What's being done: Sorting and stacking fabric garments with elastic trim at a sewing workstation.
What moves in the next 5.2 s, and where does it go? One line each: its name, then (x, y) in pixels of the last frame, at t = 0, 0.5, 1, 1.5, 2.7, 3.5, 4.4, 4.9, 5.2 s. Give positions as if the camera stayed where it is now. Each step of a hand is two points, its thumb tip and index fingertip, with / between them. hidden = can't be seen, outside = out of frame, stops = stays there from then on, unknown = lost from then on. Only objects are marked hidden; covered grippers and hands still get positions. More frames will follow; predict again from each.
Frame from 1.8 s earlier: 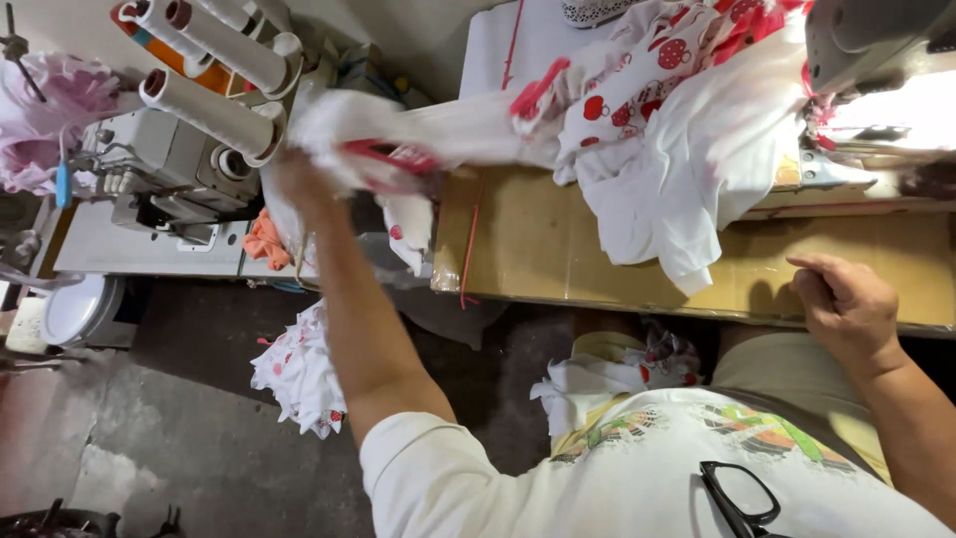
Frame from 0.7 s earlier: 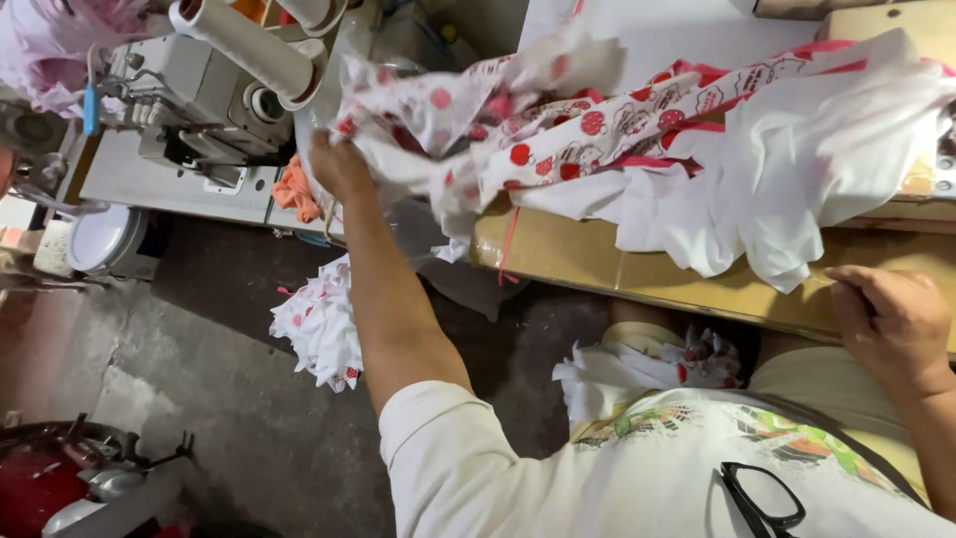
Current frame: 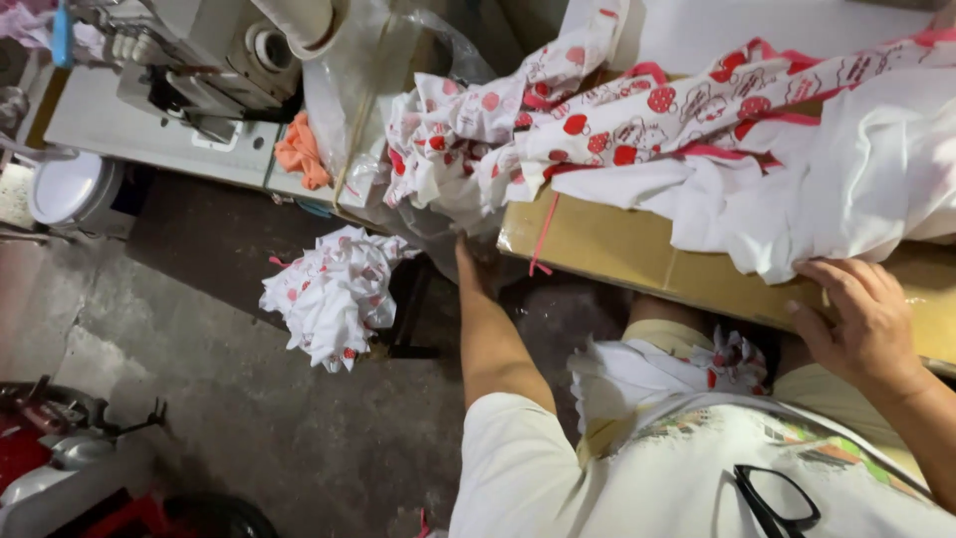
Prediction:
white and red printed garment with pink trim: (732, 149) (732, 149) (715, 138) (675, 112) hidden (755, 155) stops
white and red printed garment with pink trim: (642, 374) (642, 374) (642, 374) (642, 374) (649, 382) (688, 423) (709, 266) (830, 290) (896, 288)
clear plastic bag: (433, 224) (408, 208) (508, 236) stops
left hand: (470, 225)/(488, 234) (437, 239)/(430, 226) (532, 177)/(501, 122) (421, 80)/(423, 71) (609, 382)/(608, 374) (649, 418)/(664, 384) (703, 272)/(731, 251) (860, 199)/(885, 182) outside
right hand: (790, 302)/(798, 267) (721, 264)/(726, 215) (708, 250)/(714, 200) (721, 130)/(693, 113) (673, 376)/(671, 376) (717, 414)/(708, 415) (777, 373)/(774, 349) (895, 376)/(884, 322) (945, 342)/(936, 348)

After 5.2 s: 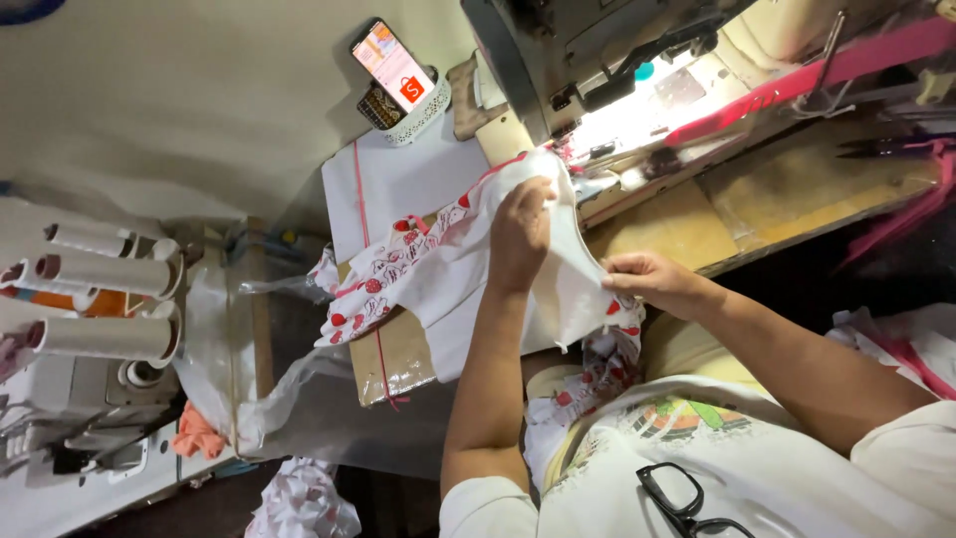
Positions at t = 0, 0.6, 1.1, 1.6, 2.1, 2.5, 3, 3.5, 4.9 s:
white and red printed garment with pink trim: (545, 276) (568, 278) (553, 210) (563, 204) (602, 252) (576, 227) (553, 208) (508, 174) (608, 254)
left hand: (539, 207)/(554, 192) (584, 199)/(570, 173) (521, 256)/(513, 254) (537, 219)/(504, 191) (578, 304)/(586, 303) (561, 306)/(574, 287) (523, 172)/(518, 159) (563, 198)/(552, 167) (621, 378)/(619, 373)
right hand: (605, 285)/(604, 291) (637, 275)/(639, 286) (627, 261)/(627, 272) (597, 225)/(604, 237) (785, 209)/(779, 201) (610, 232)/(613, 245) (610, 231)/(612, 247) (599, 219)/(592, 195) (732, 242)/(708, 225)

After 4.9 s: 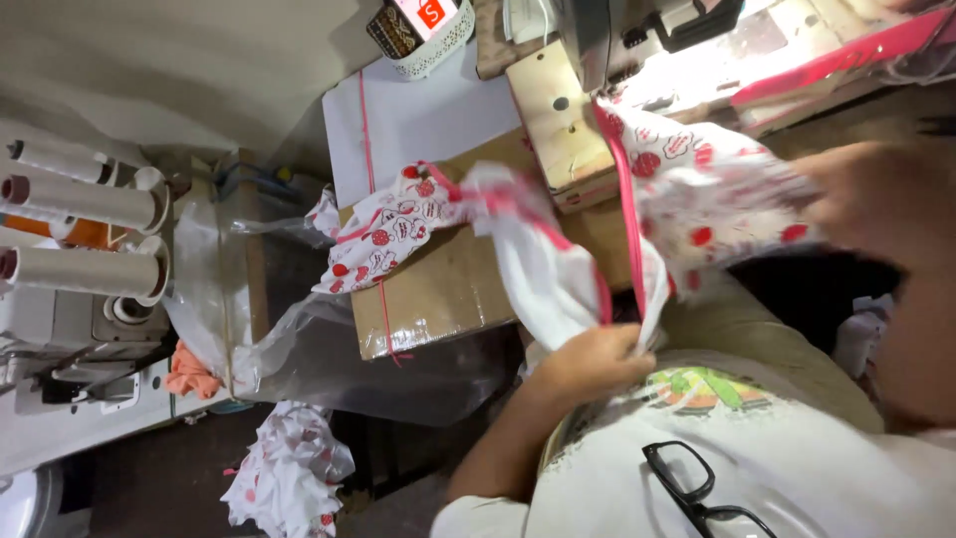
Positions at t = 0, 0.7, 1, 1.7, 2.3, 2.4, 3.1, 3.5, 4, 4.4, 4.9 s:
white and red printed garment with pink trim: (388, 229) (388, 229) (388, 229) (388, 229) (388, 229) (388, 229) (388, 229) (388, 229) (368, 233) (351, 229) (284, 326)
white and red printed garment with pink trim: (642, 217) (520, 216) (597, 234) (611, 191) (613, 199) (615, 197) (608, 188) (561, 153) (510, 159) (525, 164) (435, 248)
left hand: (638, 347)/(634, 341) (553, 243)/(559, 237) (580, 171)/(599, 142) (600, 204)/(608, 196) (566, 122)/(558, 98) (559, 113)/(553, 91) (594, 279)/(605, 262) (544, 148)/(554, 144) (438, 212)/(419, 180) (298, 251)/(284, 239) (389, 352)/(397, 336)
right hand: (789, 214)/(763, 193) (566, 286)/(577, 269) (632, 245)/(620, 238) (693, 199)/(683, 208) (649, 229)/(651, 237) (646, 227)/(642, 233) (672, 234)/(664, 201) (641, 161)/(620, 144) (534, 292)/(529, 282) (554, 278)/(541, 263) (604, 333)/(622, 335)

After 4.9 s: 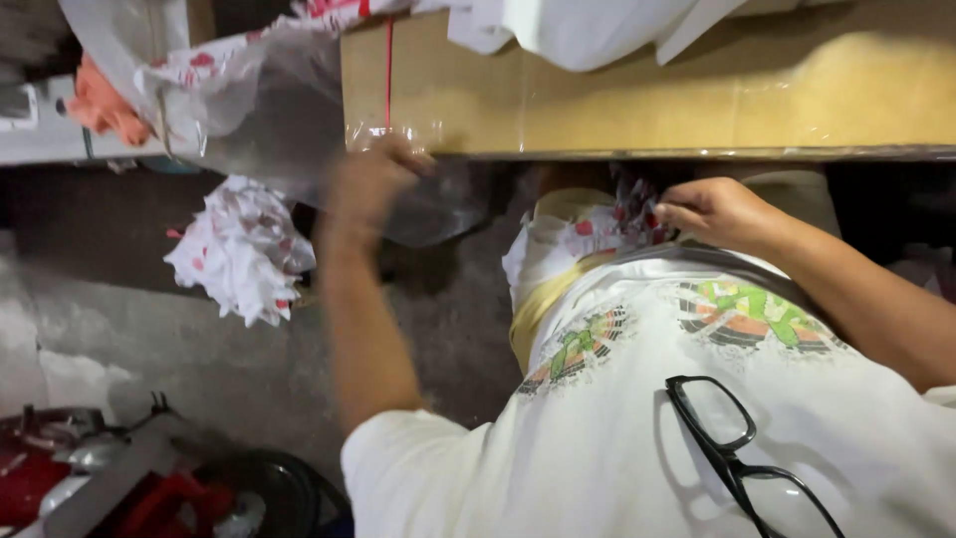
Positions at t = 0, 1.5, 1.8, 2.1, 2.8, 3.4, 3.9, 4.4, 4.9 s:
white and red printed garment with pink trim: (583, 236) (540, 257) (673, 163) (754, 104) (789, 79) outside outside outside outside
left hand: (384, 160)/(397, 143) (472, 205)/(474, 205) outside outside outside outside outside (775, 148)/(824, 128) (786, 138)/(816, 121)
right hand: (657, 213)/(676, 222) (609, 253)/(611, 253) (714, 190)/(717, 206) (816, 137)/(813, 154) (881, 111)/(865, 124) (898, 34)/(891, 38) (810, 111)/(818, 139) (861, 135)/(837, 100) outside

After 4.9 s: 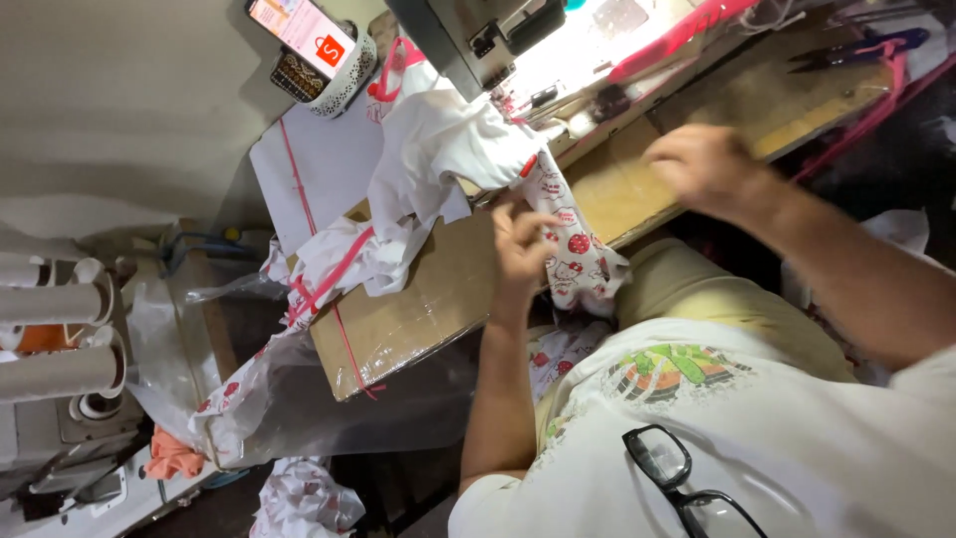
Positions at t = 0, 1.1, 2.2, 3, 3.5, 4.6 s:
white and red printed garment with pink trim: (508, 172) (528, 187) (513, 183) (469, 161) (468, 133) (560, 221)
left hand: (558, 248)/(560, 234) (554, 277)/(556, 270) (499, 244)/(519, 223) (526, 190)/(506, 159) (457, 122)/(458, 93) (522, 258)/(520, 224)
right hand: (663, 165)/(647, 164) (652, 249)/(630, 230) (578, 186)/(574, 195) (582, 197)/(576, 198) (539, 157)/(519, 140) (620, 227)/(614, 225)

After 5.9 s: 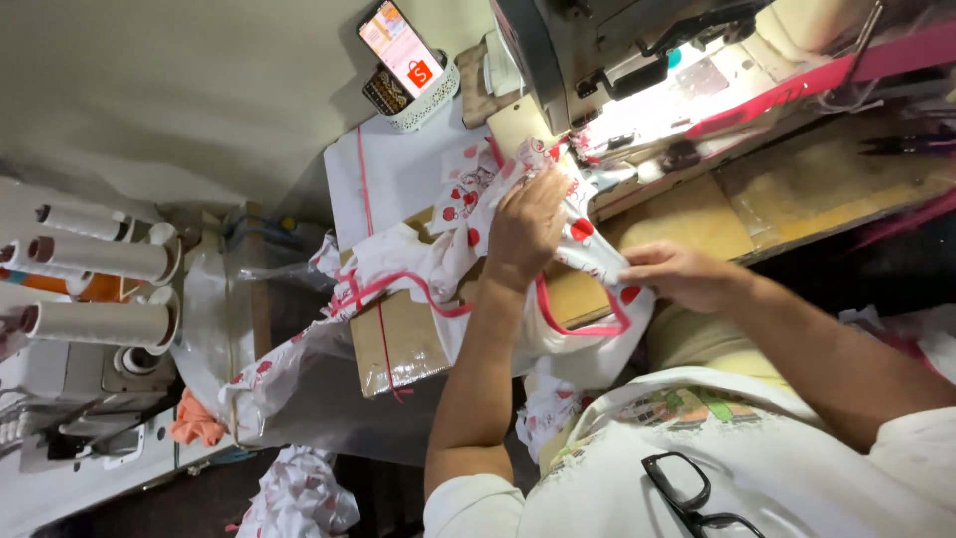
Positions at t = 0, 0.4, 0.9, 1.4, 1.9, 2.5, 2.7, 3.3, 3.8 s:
white and red printed garment with pink trim: (553, 247) (574, 236) (563, 226) (567, 227) (580, 242) (577, 247) (573, 239) (530, 208) (441, 279)
left hand: (564, 207)/(572, 181) (582, 184)/(571, 158) (612, 260)/(608, 242) (588, 211)/(569, 172) (564, 185)/(561, 168) (584, 321)/(593, 304) (570, 290)/(581, 282) (504, 189)/(514, 177) (457, 353)/(449, 335)
right hand: (622, 277)/(611, 276) (666, 224)/(676, 238) (646, 227)/(656, 240) (647, 249)/(651, 256) (605, 226)/(607, 224) (652, 260)/(636, 237) (649, 245)/(633, 222) (613, 209)/(597, 184) (617, 357)/(620, 360)

